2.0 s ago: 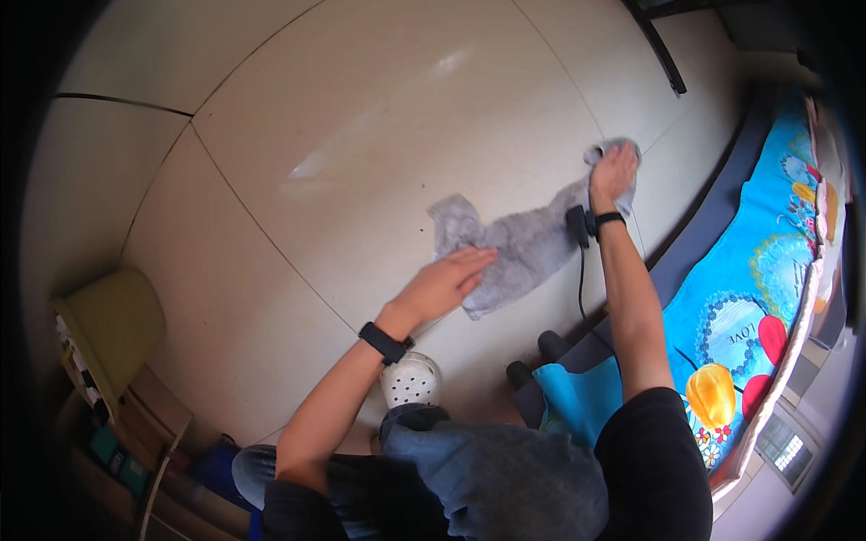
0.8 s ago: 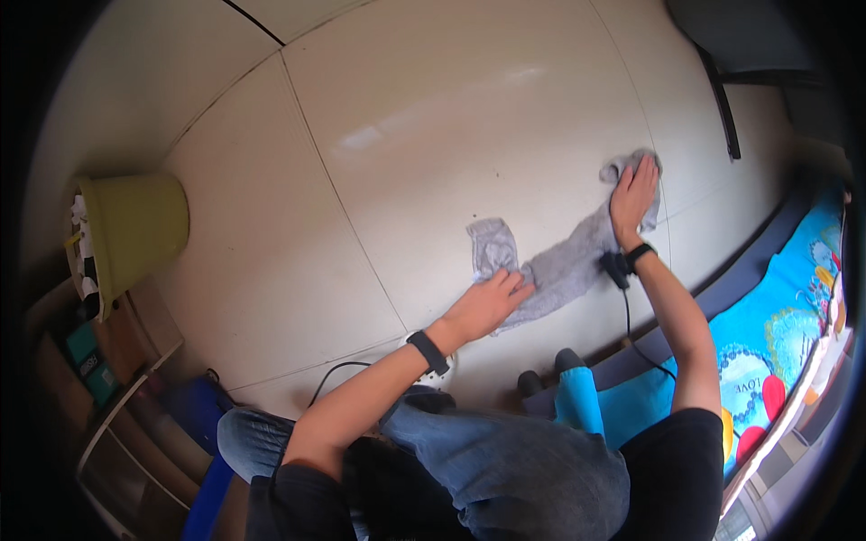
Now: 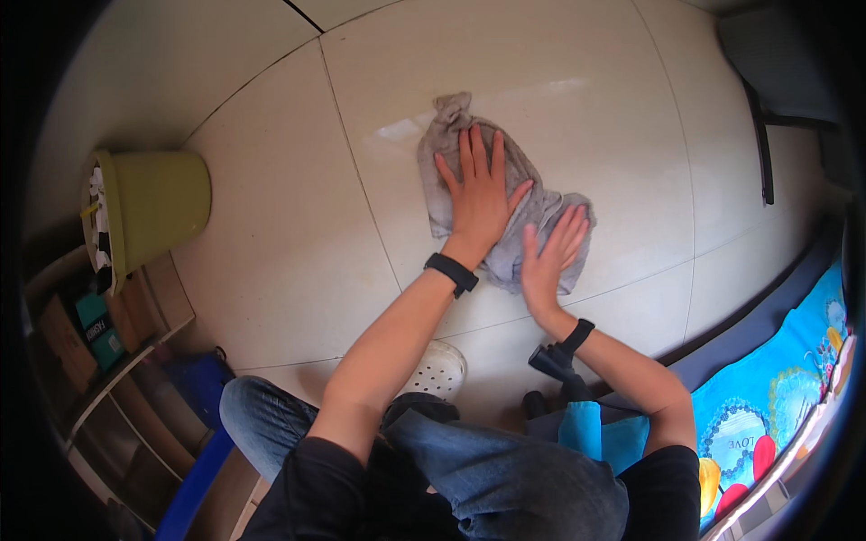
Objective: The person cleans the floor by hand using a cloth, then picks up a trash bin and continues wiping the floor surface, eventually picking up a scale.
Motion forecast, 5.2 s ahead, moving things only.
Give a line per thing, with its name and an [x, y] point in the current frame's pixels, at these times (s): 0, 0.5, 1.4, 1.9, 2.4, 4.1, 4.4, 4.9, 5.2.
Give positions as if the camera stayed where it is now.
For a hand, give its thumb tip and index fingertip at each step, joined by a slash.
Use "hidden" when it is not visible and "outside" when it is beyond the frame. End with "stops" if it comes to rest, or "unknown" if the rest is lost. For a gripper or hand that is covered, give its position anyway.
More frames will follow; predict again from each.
gray cleaning cloth: [517, 210] [516, 100] [432, 213] [419, 133] [495, 155] [526, 113] [598, 171] [602, 304] [613, 295]
left hand: [529, 183]/[496, 135] [503, 110]/[489, 69] [417, 247]/[402, 196] [408, 39]/[364, 28] [541, 133]/[543, 106] [511, 124]/[504, 71] [571, 195]/[595, 161] [575, 332]/[595, 298] [580, 325]/[606, 290]
right hand: [525, 228]/[576, 208] [528, 116]/[583, 67] [449, 251]/[444, 186] [437, 165]/[486, 126] [483, 197]/[525, 154] [574, 93]/[591, 50] [627, 155]/[651, 116] [655, 300]/[692, 266] [661, 277]/[695, 254]

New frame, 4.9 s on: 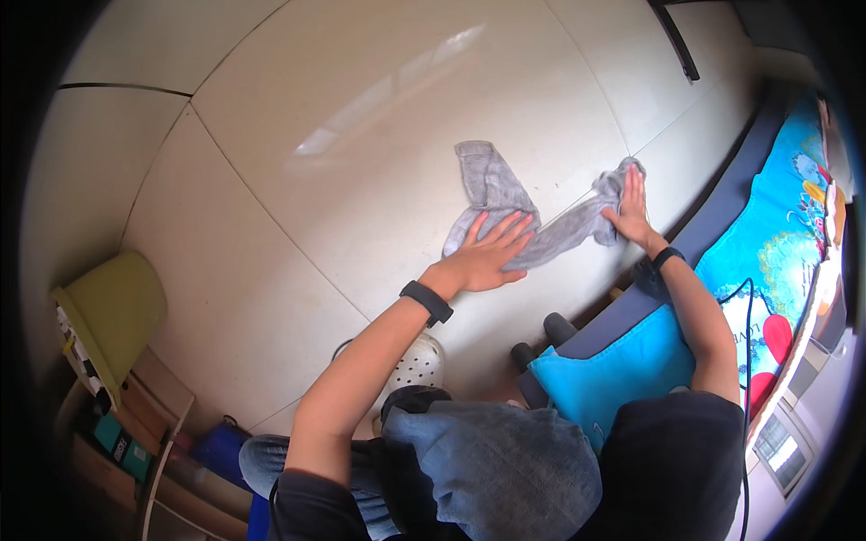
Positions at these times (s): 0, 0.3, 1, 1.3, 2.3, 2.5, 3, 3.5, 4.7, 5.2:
gray cleaning cloth: [544, 237] [551, 224] [394, 106] [297, 173] [380, 176] [381, 173] [366, 151] [274, 155] [298, 332] [259, 337]
left hand: [522, 275]/[531, 234] [526, 266]/[538, 222] [380, 137]/[339, 102] [287, 200]/[244, 172] [365, 132]/[307, 103] [361, 120]/[301, 101] [336, 120]/[277, 108] [224, 136]/[183, 131] [291, 365]/[254, 363] [198, 324]/[184, 336]
right hand: [599, 212]/[624, 166] [596, 188]/[623, 154] [411, 32]/[440, 5] [306, 130]/[290, 99] [453, 170]/[453, 130] [453, 173]/[453, 131] [443, 154]/[456, 118] [348, 171]/[376, 120] [335, 300]/[302, 265] [323, 325]/[289, 284]

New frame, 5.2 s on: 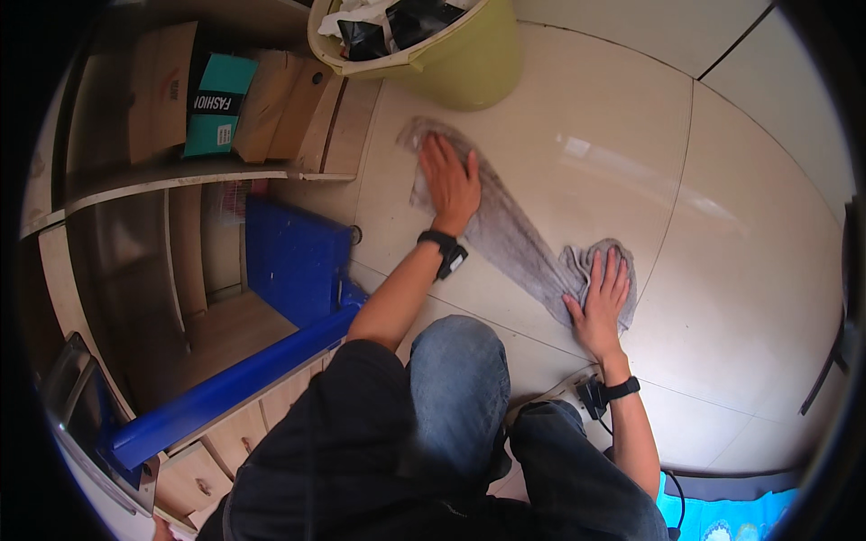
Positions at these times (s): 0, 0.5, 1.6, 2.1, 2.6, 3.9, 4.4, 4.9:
gray cleaning cloth: [517, 241] [533, 232] [496, 182] [480, 187] [480, 193] [492, 277] [478, 260] [488, 257]
left hand: [471, 156]/[437, 140] [494, 199]/[494, 170] [443, 108]/[411, 89] [416, 153]/[388, 139] [418, 171]/[385, 168] [436, 323]/[402, 308] [395, 245]/[363, 255] [431, 234]/[395, 220]
right hand: [569, 301]/[601, 255] [578, 272]/[607, 224] [551, 232]/[570, 188] [552, 226]/[564, 181] [549, 229]/[562, 183] [553, 257]/[547, 210] unknown

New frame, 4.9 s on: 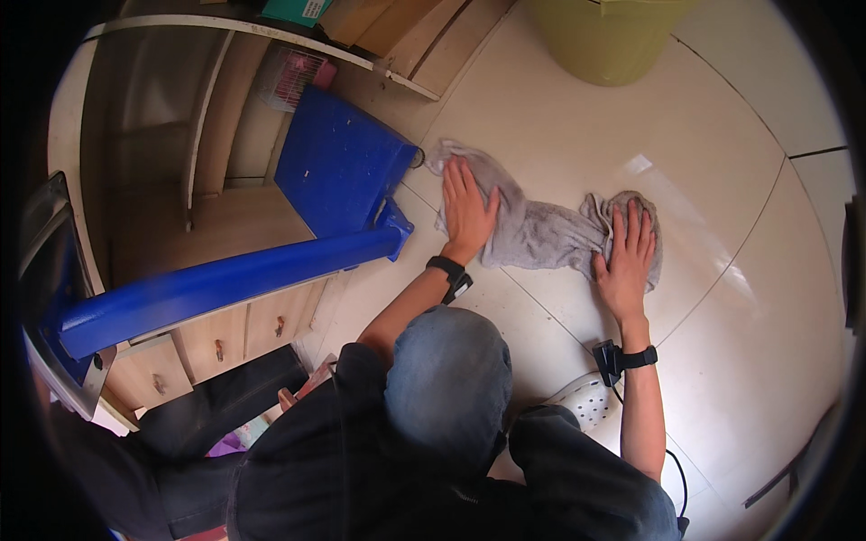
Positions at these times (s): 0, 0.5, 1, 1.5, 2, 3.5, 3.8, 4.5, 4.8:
gray cleaning cloth: [544, 230] [530, 187] [543, 190] [566, 196] [622, 143] [482, 299] [535, 228] [592, 216] [583, 236]
left hand: [491, 186]/[460, 158] [465, 109]/[424, 103] [499, 146]/[466, 117] [574, 141]/[573, 94] [593, 182]/[604, 127] [474, 278]/[448, 239] [532, 183]/[487, 140] [625, 191]/[635, 138] [604, 201]/[626, 187]
right hand: [601, 257]/[615, 208] [589, 236]/[610, 194] [592, 243]/[604, 197] [593, 223]/[641, 175] [669, 123]/[685, 83] [515, 368]/[523, 330] [539, 317]/[569, 288] [567, 303]/[589, 280] [573, 309]/[585, 284]

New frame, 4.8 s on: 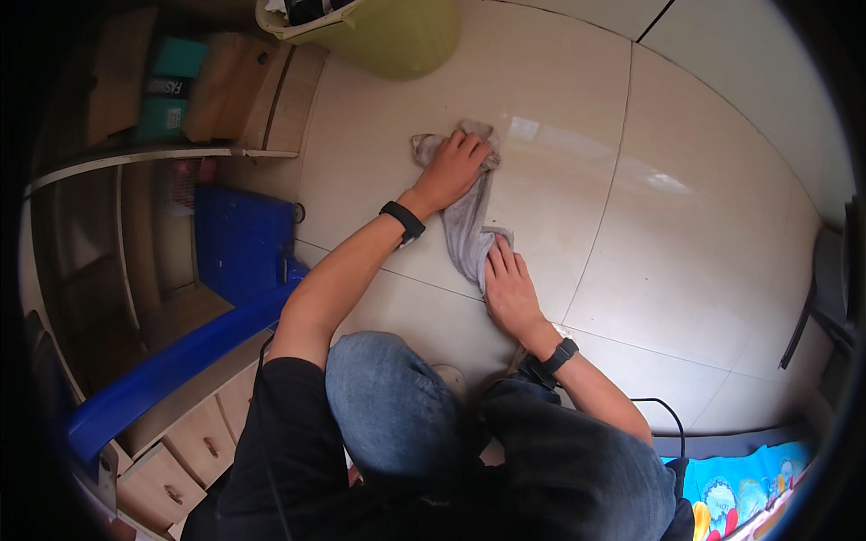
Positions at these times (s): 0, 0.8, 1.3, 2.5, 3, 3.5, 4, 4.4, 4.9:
gray cleaning cloth: [467, 214] [422, 267] [482, 218] [617, 255] [581, 141] [500, 233] [565, 166] [652, 185] [674, 264]
left hand: [474, 174]/[488, 152] [415, 219]/[379, 194] [520, 168]/[505, 121] [608, 275]/[614, 221] [575, 148]/[573, 100] [476, 238]/[507, 190] [556, 150]/[554, 81] [656, 174]/[678, 117] [662, 264]/[690, 247]
right hand: [489, 282]/[490, 255] [465, 348]/[468, 307] [473, 311]/[502, 279] [680, 249]/[706, 263] [610, 109]/[644, 99] [520, 233]/[550, 200] [572, 229]/[615, 216] [637, 242]/[672, 247] [713, 273]/[721, 303]

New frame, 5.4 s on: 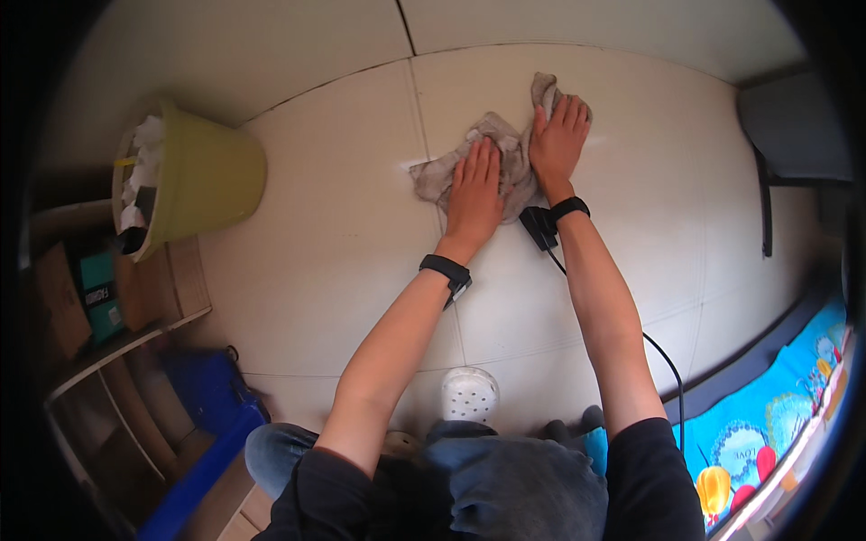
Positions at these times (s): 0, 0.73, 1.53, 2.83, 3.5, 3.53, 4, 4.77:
gray cleaning cloth: [507, 165] [388, 220] [109, 136] [47, 161] [56, 200] [55, 200] [58, 197] [81, 221]
left hand: [505, 189]/[493, 152] [395, 251]/[387, 224] [65, 138]/[94, 139] unknown
right hand: [534, 110]/[562, 96] [404, 230]/[407, 195] [73, 133]/[137, 113] [73, 160]/[92, 133] [71, 173]/[87, 133] stops

